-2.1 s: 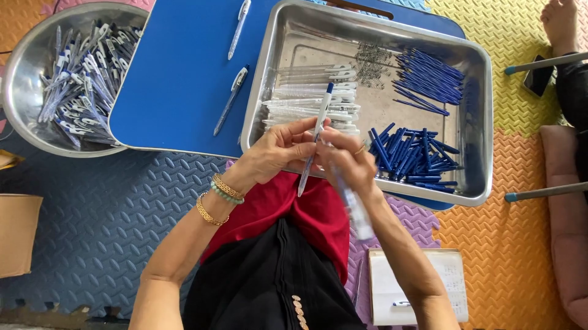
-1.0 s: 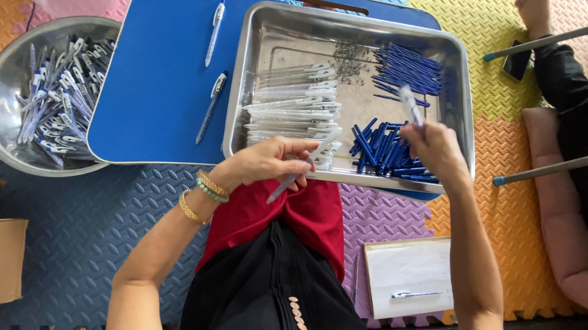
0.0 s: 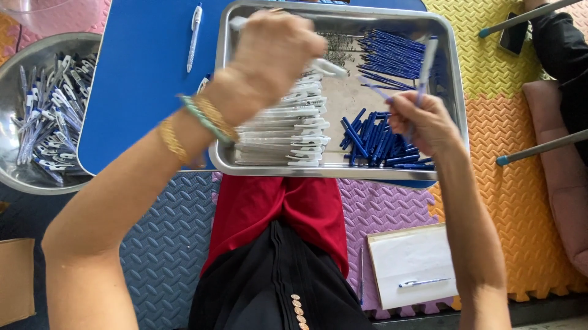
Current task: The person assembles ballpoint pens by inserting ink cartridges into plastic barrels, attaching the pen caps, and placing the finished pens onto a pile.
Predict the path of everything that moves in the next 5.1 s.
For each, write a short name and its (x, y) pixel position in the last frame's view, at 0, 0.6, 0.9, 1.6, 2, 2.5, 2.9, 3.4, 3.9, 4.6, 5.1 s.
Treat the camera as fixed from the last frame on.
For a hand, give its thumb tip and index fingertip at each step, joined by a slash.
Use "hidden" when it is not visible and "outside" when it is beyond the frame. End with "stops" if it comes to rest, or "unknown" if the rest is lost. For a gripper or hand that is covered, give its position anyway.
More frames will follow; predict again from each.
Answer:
blue and white ballpoint pen: (423, 84) (429, 68) (417, 63) (421, 98) (417, 113) (467, 119) (426, 135) (388, 121) (379, 123) (365, 163) (378, 81)
clear pen with white clip: (299, 52) (314, 60) (348, 65) (287, 72) (268, 62) stops
clear pen with white clip: (194, 39) (194, 39) (194, 39) (194, 39) (191, 34) (189, 40) (266, 86) (306, 127) (306, 130) (310, 135) (311, 151)
left hand: (310, 70)/(301, 58) (314, 60)/(323, 63) (355, 77)/(348, 74) (297, 87)/(295, 80) (196, 37)/(193, 31) (195, 46)/(190, 35) (270, 96)/(277, 88) (310, 134)/(317, 111) (313, 139)/(318, 110) (319, 139)/(323, 113) (316, 158)/(329, 132)
right hand: (395, 102)/(389, 105) (404, 82)/(404, 88) (394, 77)/(393, 85) (420, 105)/(421, 99) (413, 114)/(415, 113) (437, 112)/(418, 118) (371, 119)/(368, 123) (329, 119)/(333, 118) (327, 121)/(329, 113) (319, 132)/(319, 136) (341, 103)/(331, 109)

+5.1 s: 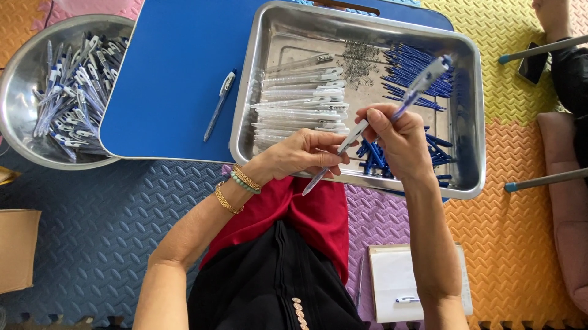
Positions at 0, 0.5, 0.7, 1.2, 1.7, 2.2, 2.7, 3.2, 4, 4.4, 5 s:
blue and white ballpoint pen: (411, 93) (485, 59) (491, 94) (434, 124) (438, 89) (471, 81) (390, 78) (389, 77) (395, 61) (382, 64) (358, 47)
clear pen with white clip: (336, 154) (328, 172) (325, 172) (319, 173) (317, 170) (305, 134) (336, 62) (349, 34) (306, 65) stops
blue pen plunger: hidden (415, 100) (445, 105) hidden hidden hidden hidden hidden hidden hidden hidden
thin blue ink refill: hidden hidden (373, 121) (381, 120) (390, 116) (422, 88) hidden hidden hidden hidden hidden
left hand: (339, 162)/(353, 138) (331, 174)/(348, 153) (328, 175)/(346, 155) (326, 176)/(343, 162) (324, 172)/(341, 157) (313, 136)/(330, 124) (354, 71)/(349, 69) (367, 61)/(354, 61) (302, 69)/(307, 70) (315, 77)/(307, 78) (313, 79)/(315, 66)
right hand: (371, 111)/(359, 115) (457, 62)/(443, 77) (483, 81)/(468, 90) (421, 136)/(421, 132) (416, 96)/(407, 102) (455, 73)/(449, 82) (380, 64)/(358, 70) (372, 64)/(363, 69) (375, 67)/(370, 59) (364, 74)/(361, 67) (351, 57)/(347, 49)

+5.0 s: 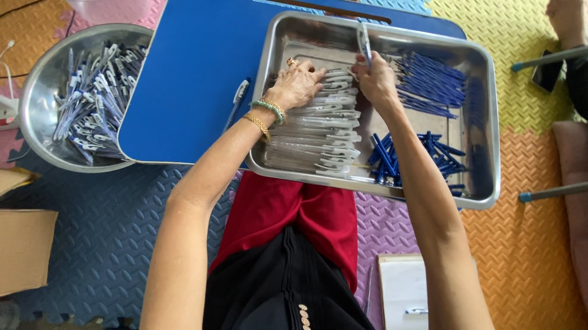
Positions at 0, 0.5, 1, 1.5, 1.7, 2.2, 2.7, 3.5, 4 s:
blue and white ballpoint pen: (367, 55) (467, 120) (428, 146) (377, 131) (378, 134) (382, 134) (369, 180) (430, 61) (442, 75)
clear pen with white clip: (235, 105) (228, 114) (222, 111) (301, 149) (304, 151) (307, 152) (313, 152) (331, 181) (334, 184)
blue pen plunger: hidden hidden hidden hidden hidden hidden hidden (385, 102) (396, 115)
left hand: (322, 87)/(325, 74) (243, 119)/(231, 105) (238, 111)/(245, 90) (308, 148)/(321, 127) (310, 151)/(324, 130) (313, 154)/(324, 127) (319, 154)/(330, 127) (328, 180)/(351, 142) (349, 180)/(368, 144)
right hand: (361, 65)/(356, 57) (462, 108)/(421, 117) (383, 139)/(387, 136) (337, 127)/(342, 123) (336, 129)/(341, 126) (337, 130)/(344, 128) (332, 148)/(328, 152) (417, 58)/(410, 75) (426, 74)/(421, 89)

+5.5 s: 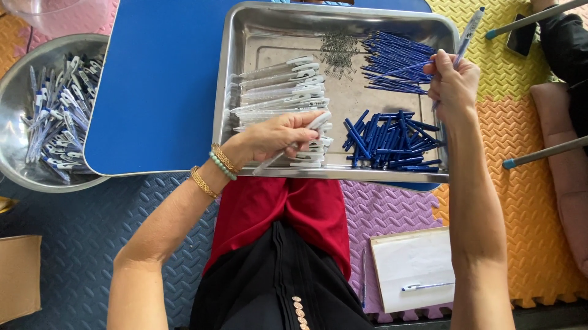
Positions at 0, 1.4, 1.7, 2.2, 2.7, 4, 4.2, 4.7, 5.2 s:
blue and white ballpoint pen: (458, 60) (358, 46) (362, 45) (360, 48) (350, 57) (376, 62) (377, 60) (374, 58) (377, 81)
clear pen with white clip: (292, 143) (290, 70) (289, 68) hidden hidden hidden hidden hidden hidden
bunch of ballpoint pens: hidden hidden hidden hidden (52, 119) (61, 109) (46, 103) outside (132, 64)
left hand: (317, 138)/(329, 116) (302, 84)/(308, 76) (297, 84)/(304, 73) (71, 80)/(74, 65) (74, 117)/(39, 119) (83, 119)/(71, 120) (66, 111)/(48, 108) outside (162, 76)/(155, 75)
right hand: (439, 50)/(432, 61) (342, 64)/(337, 58) (343, 60)/(340, 51) (336, 57)/(329, 49) (332, 56)/(326, 55) (353, 61)/(349, 61) (353, 64)/(349, 61) (348, 62)/(344, 60) (348, 84)/(343, 81)

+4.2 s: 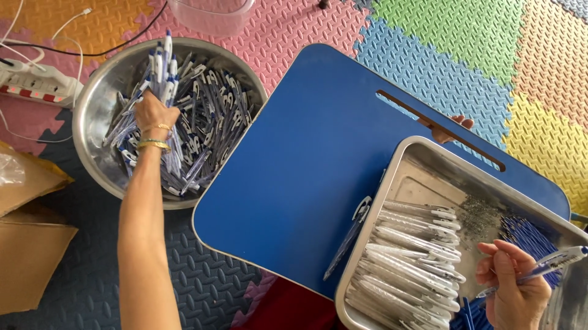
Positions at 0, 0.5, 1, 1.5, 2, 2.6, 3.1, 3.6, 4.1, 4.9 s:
blue and white ballpoint pen: (535, 271) (534, 268) (547, 315) outside outside outside outside outside outside outside
bunch of ballpoint pens: (164, 99) (147, 69) (314, 168) (337, 187) (349, 196) stops
clear pen with white clip: hidden hidden hidden hidden hidden (314, 168) (310, 164) (358, 215) outside outside
left hand: (173, 109)/(160, 100) (159, 61)/(149, 52) (316, 169)/(307, 161) (345, 197)/(326, 146) (325, 159)/(323, 163) (325, 157)/(313, 162) (313, 162)/(306, 152) (364, 220)/(379, 194) outside/(451, 313) outside/(449, 313)
right hand: (501, 252)/(495, 243) (498, 249)/(492, 241) (507, 291)/(502, 283) outside outside outside outside outside outside outside

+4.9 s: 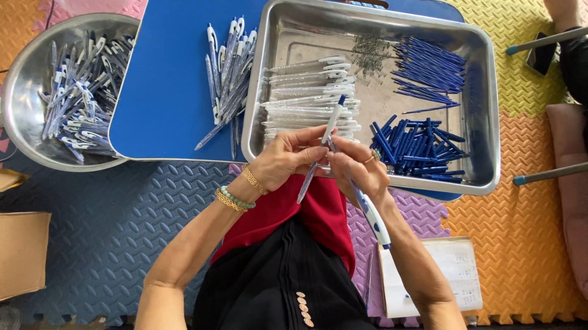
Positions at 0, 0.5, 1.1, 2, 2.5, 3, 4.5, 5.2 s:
blue and white ballpoint pen: (360, 197) (398, 99) (498, 94) (491, 80) (506, 88) (500, 104) (470, 126) (487, 151)
clear pen with white clip: (322, 149) (327, 170) (330, 187) (327, 139) (345, 50) (368, 30) (332, 82) hidden
thin blue ink refill: hidden hidden (379, 134) (434, 85) hidden hidden hidden hidden
left hand: (328, 151)/(335, 126) (333, 173)/(349, 135) (336, 186)/(358, 151) (339, 143)/(359, 115) (358, 56)/(350, 52) (371, 53)/(363, 49) (333, 94)/(347, 79) (213, 70)/(207, 76)
right hand: (327, 162)/(328, 160) (362, 120)/(355, 122) (488, 92)/(473, 98) (466, 72)/(457, 87) (487, 82)/(484, 78) (476, 100)/(466, 99) (447, 124)/(437, 119) (491, 139)/(455, 147)

